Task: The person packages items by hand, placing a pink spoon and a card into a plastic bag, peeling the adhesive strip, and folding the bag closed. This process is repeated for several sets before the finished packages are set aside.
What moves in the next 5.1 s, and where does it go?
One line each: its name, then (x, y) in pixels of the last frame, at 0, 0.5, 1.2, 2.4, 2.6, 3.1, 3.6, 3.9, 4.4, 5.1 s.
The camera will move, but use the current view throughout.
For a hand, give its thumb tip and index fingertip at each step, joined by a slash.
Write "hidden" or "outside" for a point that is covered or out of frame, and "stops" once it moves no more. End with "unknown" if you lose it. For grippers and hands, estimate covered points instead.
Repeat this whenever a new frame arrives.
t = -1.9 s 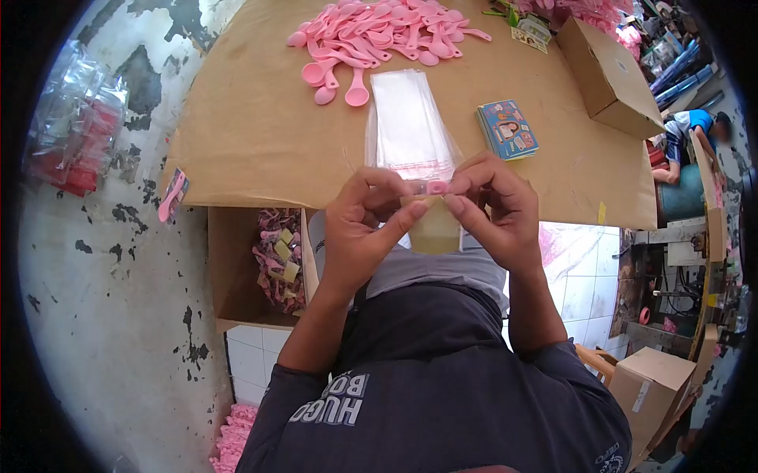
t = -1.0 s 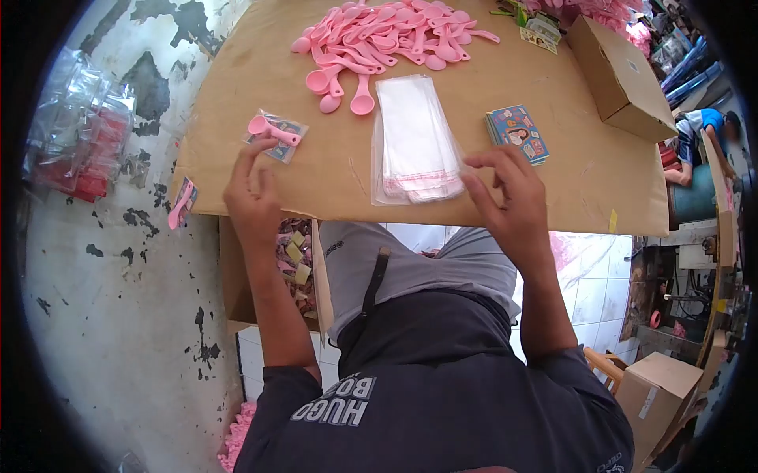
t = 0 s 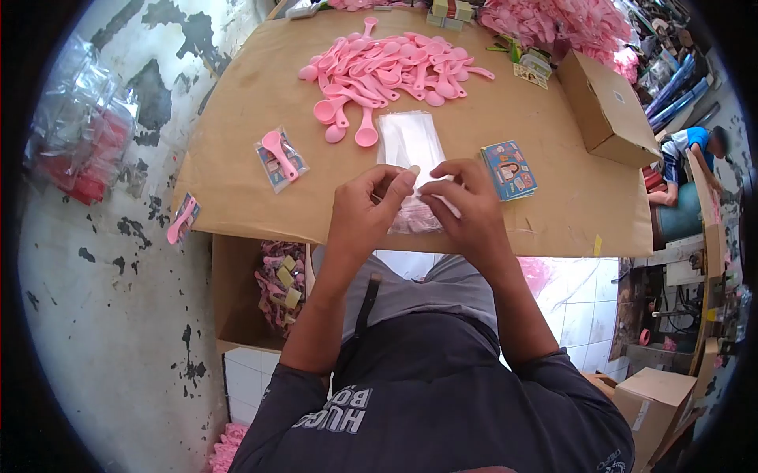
clear plastic bag: (412, 177) (378, 174) (386, 178) (391, 183) (389, 180) (372, 175) (377, 176) (392, 182) (414, 192) (420, 188)
blue picture card with yellow back: (509, 169) (509, 169) (514, 162) (540, 155) (546, 157) (456, 211) (465, 200) (449, 198) (439, 206) (431, 195)
left hand: (406, 172)/(408, 176) (385, 161)/(388, 158) (392, 165)/(398, 156) (398, 170)/(406, 166) (392, 167)/(403, 162) (361, 162)/(373, 145) (372, 163)/(380, 143) (391, 168)/(398, 145) (417, 179)/(424, 160) (441, 190)/(435, 152)
right hand: (429, 199)/(430, 190) (498, 171)/(510, 158) (526, 160)/(534, 161) (546, 158)/(541, 171) (551, 156)/(543, 164) (471, 214)/(466, 211) (474, 204)/(470, 204) (460, 204)/(454, 204) (453, 214)/(450, 208) (455, 203)/(448, 203)

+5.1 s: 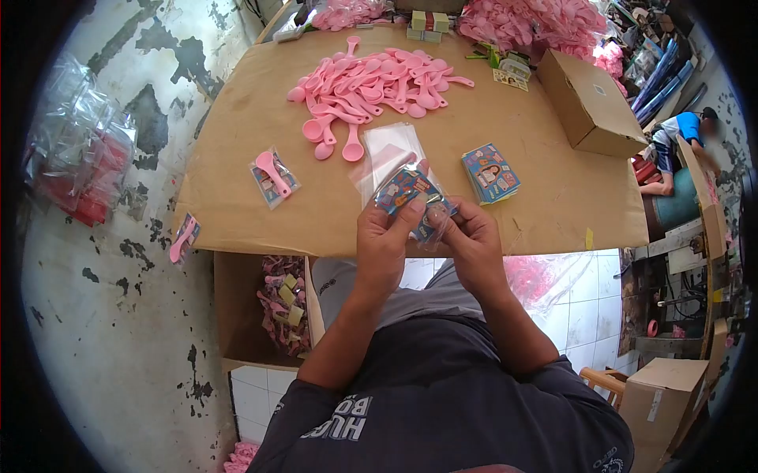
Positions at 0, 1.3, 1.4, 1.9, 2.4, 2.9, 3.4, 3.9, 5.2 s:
clear plastic bag: (403, 195) (330, 205) (332, 204) (330, 202) (332, 198) (332, 200) (332, 202) (328, 204) (379, 202)
blue picture card with yellow back: (413, 201) (319, 200) (322, 199) (321, 197) (322, 194) (324, 195) (323, 197) (317, 199) (362, 195)
pink plastic spoon: hidden hidden hidden hidden hidden hidden (419, 93) (447, 133) (394, 209)
left hand: (421, 195)/(414, 160) (305, 176)/(312, 160) (308, 175)/(316, 160) (311, 174)/(320, 159) (315, 172)/(322, 160) (317, 172)/(324, 158) (316, 174)/(322, 160) (304, 179)/(312, 163) (334, 176)/(352, 149)
right hand: (436, 207)/(431, 208) (438, 121)/(446, 115) (427, 99)/(434, 92) (406, 65)/(416, 43) (426, 84)/(433, 73) (449, 82)/(444, 74) (430, 92)/(416, 81) (489, 122)/(489, 116) (447, 221)/(448, 215)

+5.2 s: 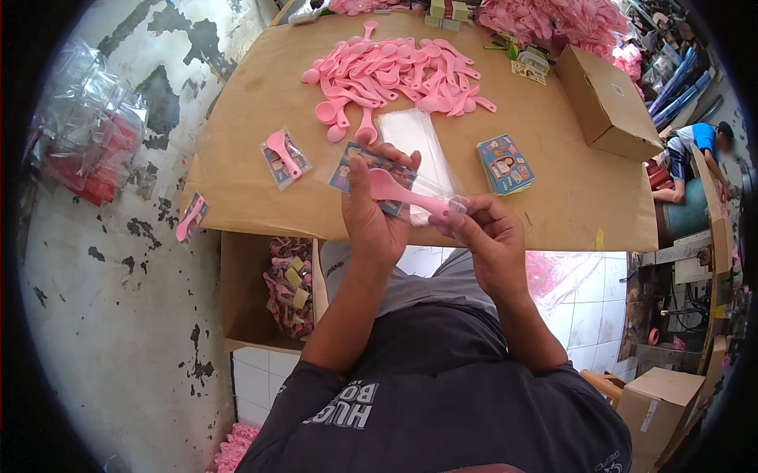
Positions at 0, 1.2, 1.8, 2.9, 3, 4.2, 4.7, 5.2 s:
clear plastic bag: (391, 187) (420, 202) (440, 204) (448, 225) (448, 226) (449, 219) (445, 225) (444, 215)
blue picture card with yellow back: (373, 179) (419, 202) (437, 215) (447, 236) (447, 236) (448, 222) (445, 227) (444, 215)
pink plastic spoon: (405, 195) (417, 189) (440, 182) hidden hidden (449, 188) (441, 193) hidden
left hand: (346, 158)/(365, 132) (409, 161)/(445, 154) (441, 188)/(445, 166) (454, 219)/(452, 168) (454, 221)/(452, 172) (424, 193)/(431, 180) (414, 194)/(418, 191) (420, 184)/(418, 174)
right hand: (458, 210)/(459, 204) (446, 213)/(425, 197) (453, 199)/(465, 150) (481, 166)/(482, 155) (487, 162)/(491, 152) (478, 188)/(469, 183) (479, 196)/(467, 195) (483, 205)/(479, 165)

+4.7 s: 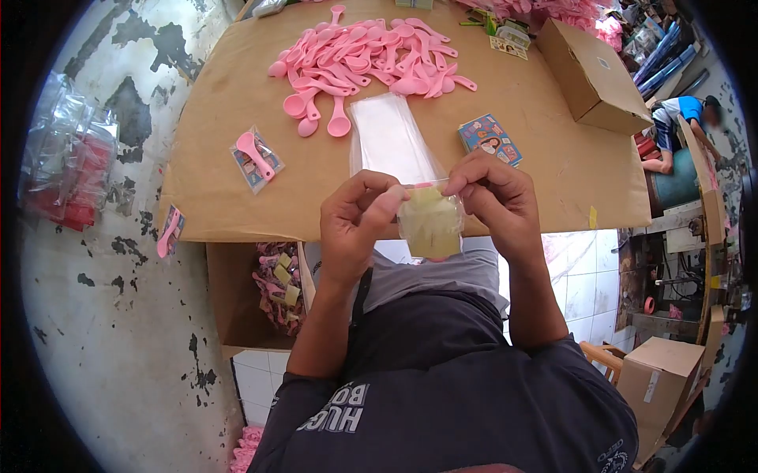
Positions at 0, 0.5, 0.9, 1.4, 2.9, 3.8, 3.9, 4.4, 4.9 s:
clear plastic bag: (430, 221) (428, 209) (428, 201) (413, 192) (423, 200) (252, 168) (248, 168) stops
blue picture card with yellow back: (430, 223) (428, 209) (428, 201) (412, 193) (422, 201) (254, 172) (250, 172) stops
pink plastic spoon: (423, 187) hidden hidden hidden hidden (251, 164) (246, 167) stops
left hand: (393, 191)/(397, 185) (399, 179)/(397, 166) (399, 176)/(393, 158) (378, 171)/(363, 144) (411, 204)/(408, 165) (238, 182)/(249, 154) (234, 185)/(244, 159) (232, 197)/(235, 161) (267, 448)/(330, 425)
right hand: (465, 186)/(452, 187) (470, 196)/(463, 153) (427, 219)/(438, 182) (483, 181)/(476, 178) (475, 184)/(482, 157) (540, 220)/(537, 210) (567, 208)/(565, 198) (559, 213)/(545, 214) (584, 163)/(589, 155)

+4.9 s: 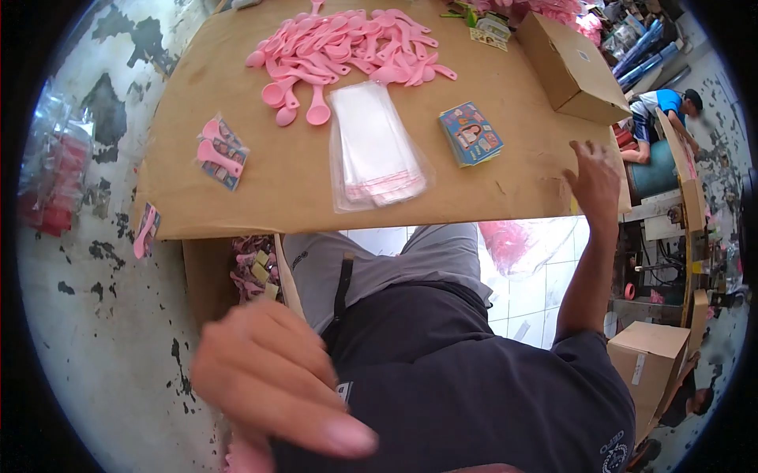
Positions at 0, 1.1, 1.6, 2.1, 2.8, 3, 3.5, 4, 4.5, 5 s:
left hand: (268, 457)/(335, 425) outside/(344, 454) outside/(386, 463) (302, 447)/(300, 398) (287, 284)/(295, 284) (332, 275)/(330, 246) (352, 262)/(342, 238) (351, 202)/(343, 190) (331, 190)/(324, 180) (340, 196)/(334, 185)
right hand: (565, 150)/(570, 142) (622, 157)/(600, 184) (580, 145)/(559, 124) (555, 169)/(569, 198) (466, 268)/(472, 274) (423, 295)/(420, 285) (391, 234)/(388, 238) (371, 231)/(368, 225) (392, 194)/(398, 182) (415, 175)/(423, 166)

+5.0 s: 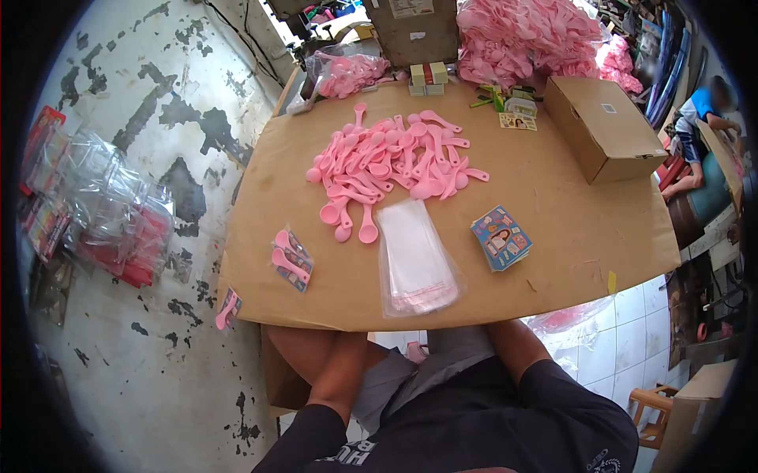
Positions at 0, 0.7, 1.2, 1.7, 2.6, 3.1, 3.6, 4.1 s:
left hand: (398, 292)/(394, 282) (415, 292)/(411, 281) (431, 295)/(427, 282) (433, 323)/(432, 308) (402, 283)/(390, 253) (403, 286)/(395, 258) (402, 286)/(396, 275) (401, 287)/(403, 266)
right hand: (472, 265)/(480, 255) (477, 268)/(485, 258) (465, 291)/(471, 277) (456, 366)/(456, 347) (422, 289)/(433, 245) (429, 272)/(433, 260) (432, 265)/(436, 259) (423, 281)/(425, 268)

